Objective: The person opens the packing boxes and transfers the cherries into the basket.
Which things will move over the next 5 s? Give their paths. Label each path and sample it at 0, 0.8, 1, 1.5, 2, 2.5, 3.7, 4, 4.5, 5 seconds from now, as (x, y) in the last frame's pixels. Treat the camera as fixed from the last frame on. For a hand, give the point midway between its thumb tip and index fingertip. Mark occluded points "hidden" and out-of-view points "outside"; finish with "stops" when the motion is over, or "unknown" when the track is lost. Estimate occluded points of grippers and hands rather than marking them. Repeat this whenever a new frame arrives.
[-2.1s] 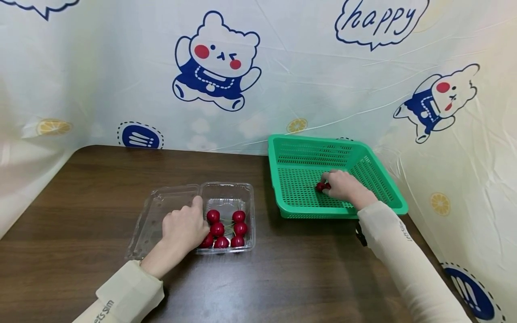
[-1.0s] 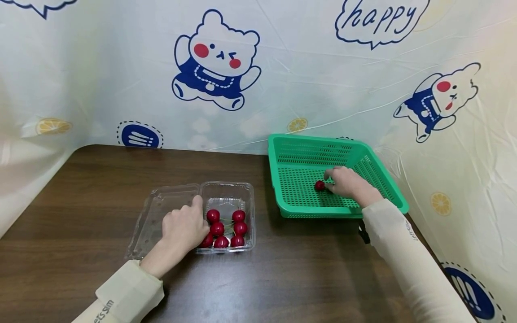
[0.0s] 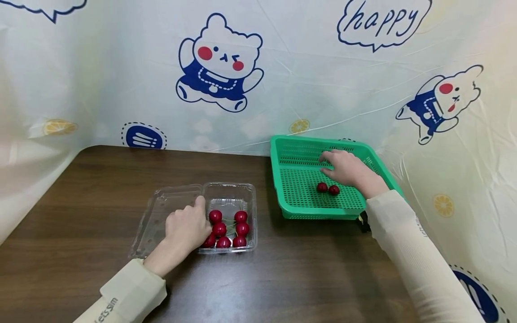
right hand: (313, 168) (299, 158) (290, 154) (274, 153) (259, 163) (241, 175) (223, 212) (225, 217) stops

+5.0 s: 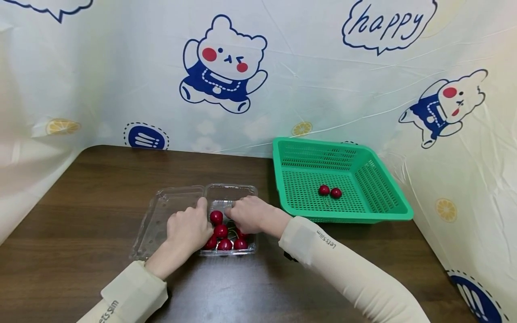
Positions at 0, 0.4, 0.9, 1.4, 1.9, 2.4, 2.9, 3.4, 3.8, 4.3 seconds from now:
red cherry: (240, 221) (239, 221) (239, 221) (239, 220) (239, 216) (238, 207) (243, 193) (255, 181) (266, 174) (284, 170)
right hand: (227, 222) (225, 224) (224, 224) (223, 222) (224, 217) (224, 208) (230, 198) (241, 187) (253, 179) (270, 176)

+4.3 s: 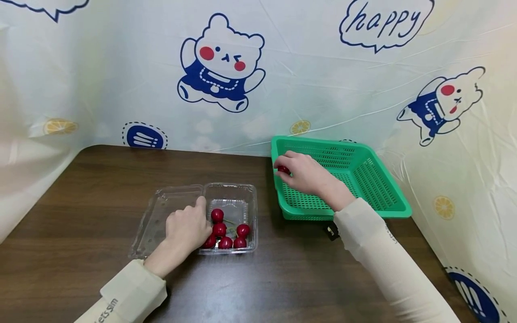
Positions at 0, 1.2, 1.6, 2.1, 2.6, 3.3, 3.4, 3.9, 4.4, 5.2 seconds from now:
red cherry: (283, 169) (313, 168) (316, 172) (316, 180) (318, 189) (317, 192) stops
right hand: (269, 174) (299, 172) (303, 176) (305, 185) (308, 193) (305, 195) (305, 196) (307, 192) (307, 187) (295, 171)

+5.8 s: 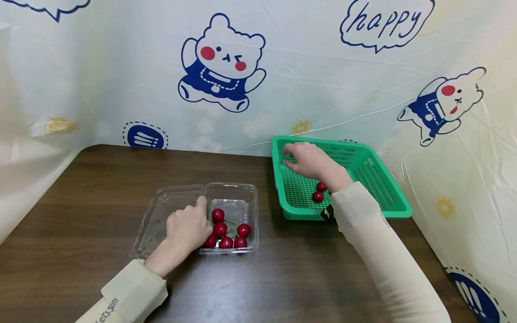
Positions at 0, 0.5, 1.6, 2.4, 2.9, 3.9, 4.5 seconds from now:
right hand: (275, 162) (250, 168) (216, 211) (210, 218) (215, 219) stops

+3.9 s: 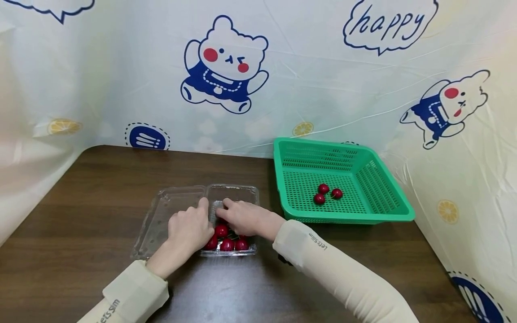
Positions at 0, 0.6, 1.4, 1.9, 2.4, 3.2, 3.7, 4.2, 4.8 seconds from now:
red cherry: (223, 220) (225, 217) (232, 203) (246, 188) (261, 173) (281, 164) (299, 160) (312, 160) (327, 164)
right hand: (217, 222) (218, 219) (222, 208) (232, 192) (245, 175) (268, 168) (285, 164) (297, 163) (314, 166)

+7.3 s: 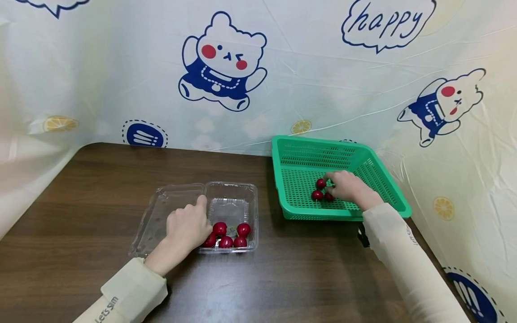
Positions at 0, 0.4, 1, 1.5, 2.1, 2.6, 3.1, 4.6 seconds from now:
right hand: (318, 187) (318, 183) (314, 168) (304, 162) (281, 162) (261, 171) (241, 182) (212, 223)

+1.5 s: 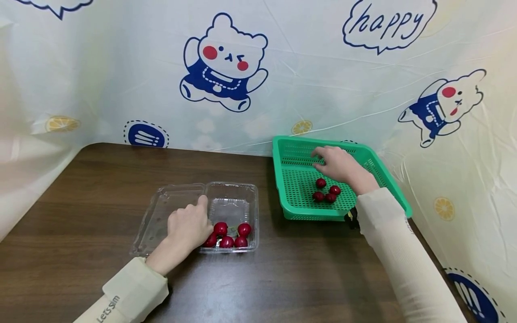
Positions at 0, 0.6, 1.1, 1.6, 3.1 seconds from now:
right hand: (305, 162) (282, 163) (262, 172) (242, 182) (213, 223)

